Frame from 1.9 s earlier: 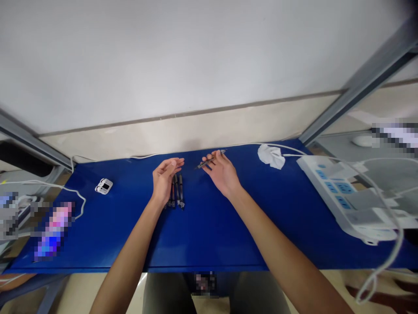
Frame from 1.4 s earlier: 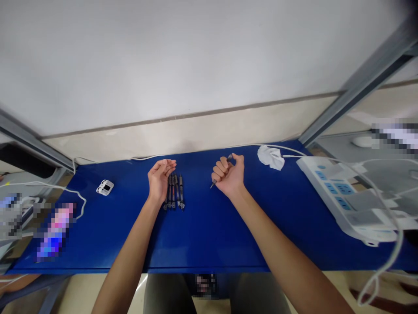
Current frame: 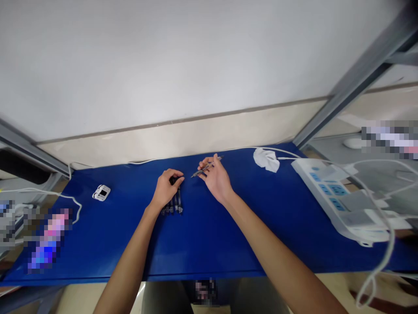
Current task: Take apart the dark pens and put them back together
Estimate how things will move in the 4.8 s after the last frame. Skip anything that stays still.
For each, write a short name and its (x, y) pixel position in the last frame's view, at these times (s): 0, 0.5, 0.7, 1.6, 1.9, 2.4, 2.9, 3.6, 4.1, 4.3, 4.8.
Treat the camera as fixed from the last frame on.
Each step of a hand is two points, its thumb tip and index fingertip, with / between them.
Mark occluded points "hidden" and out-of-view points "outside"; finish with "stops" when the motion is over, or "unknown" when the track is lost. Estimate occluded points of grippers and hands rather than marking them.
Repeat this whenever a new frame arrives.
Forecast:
dark pen: (206, 168) (188, 183) (185, 193) (178, 196) (176, 192) stops
left hand: (184, 178)/(184, 175) (181, 176)/(181, 173) (181, 176)/(182, 174) (179, 175)/(181, 174) (175, 173)/(177, 173) (172, 170)/(173, 170) (143, 160)/(150, 162) (139, 160)/(147, 163) (146, 160)/(152, 164) (159, 174)/(157, 174) (155, 194)/(155, 195)
right hand: (216, 153)/(208, 162) (181, 189)/(183, 183) (178, 203)/(181, 191) (171, 219)/(176, 197) (170, 216)/(173, 196) (170, 217)/(172, 198) (191, 170)/(191, 178) (215, 154)/(212, 167) stops

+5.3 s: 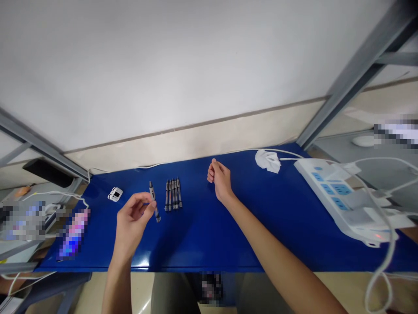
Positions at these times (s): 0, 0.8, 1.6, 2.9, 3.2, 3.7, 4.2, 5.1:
dark pen: (154, 201) (198, 168) (191, 177) (186, 174) (185, 175) (189, 172) stops
left hand: (154, 202)/(151, 198) (198, 168)/(194, 165) (193, 170)/(193, 164) (184, 165)/(182, 172) (184, 166)/(180, 171) (187, 166)/(186, 163) (186, 166)/(188, 164) (188, 167)/(188, 168)
right hand: (213, 158)/(211, 169) (200, 168)/(202, 169) (193, 176)/(196, 175) (190, 174)/(188, 183) (187, 177)/(188, 184) (190, 173)/(191, 181) (191, 173)/(193, 181) (190, 176)/(194, 178)

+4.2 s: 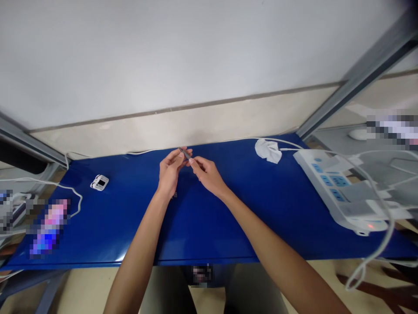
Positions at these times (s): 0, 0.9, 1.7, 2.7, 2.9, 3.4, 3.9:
dark pen: (188, 158) (189, 161) (182, 158) (180, 157) (172, 154) (180, 158) (189, 160)
left hand: (185, 152)/(187, 149) (187, 153)/(186, 154) (176, 148)/(178, 149) (170, 147)/(173, 145) (163, 146)/(166, 143) (169, 147)/(172, 144) (188, 153)/(189, 152)

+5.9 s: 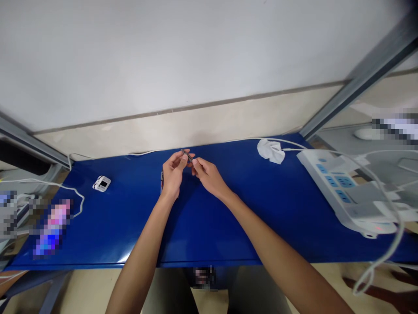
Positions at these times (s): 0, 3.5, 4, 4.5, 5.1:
dark pen: (190, 159) (203, 158) (206, 154) (216, 146) (217, 157)
right hand: (193, 161)/(193, 169) (201, 155)/(198, 162) (200, 156)/(205, 154) (207, 150)/(205, 153) (232, 140)/(221, 158)

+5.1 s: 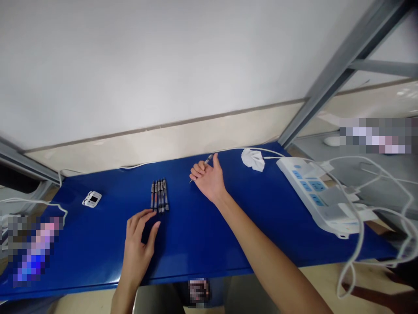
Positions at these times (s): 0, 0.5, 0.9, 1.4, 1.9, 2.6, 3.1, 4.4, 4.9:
dark pen: (201, 168) (206, 168) (200, 166) (184, 183) (190, 200) stops
dark pen with red refill: (152, 197) (152, 197) (152, 197) (145, 206) (140, 209) (190, 167) (185, 176) stops
left hand: (157, 224)/(156, 216) (156, 222)/(156, 207) (154, 220)/(155, 208) (137, 219)/(138, 212) (131, 227)/(129, 219) (188, 173)/(186, 165) (175, 170)/(179, 165) (182, 173)/(181, 170) (180, 172)/(178, 176)
right hand: (213, 152)/(205, 168) (224, 154)/(215, 170) (208, 154)/(202, 168) (179, 186)/(176, 182) (186, 224)/(185, 199) (189, 169)/(187, 169) (185, 180)/(182, 178) (185, 179)/(186, 180) (184, 179)/(187, 176)

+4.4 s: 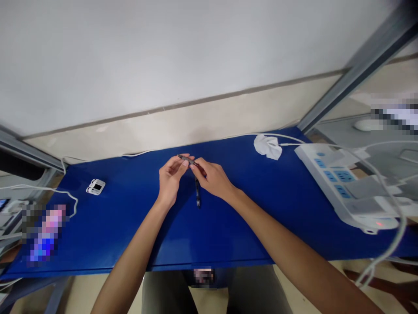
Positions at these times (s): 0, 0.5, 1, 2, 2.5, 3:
left hand: (189, 161)/(188, 158) (187, 160)/(185, 164) (187, 160)/(184, 163) (169, 153)/(169, 155) (171, 154)/(171, 153) (177, 155)/(177, 154)
right hand: (193, 167)/(193, 169) (191, 168)/(194, 165) (191, 168)/(194, 165) (193, 166)/(188, 162) (193, 166)/(187, 162) (192, 167)/(190, 165)

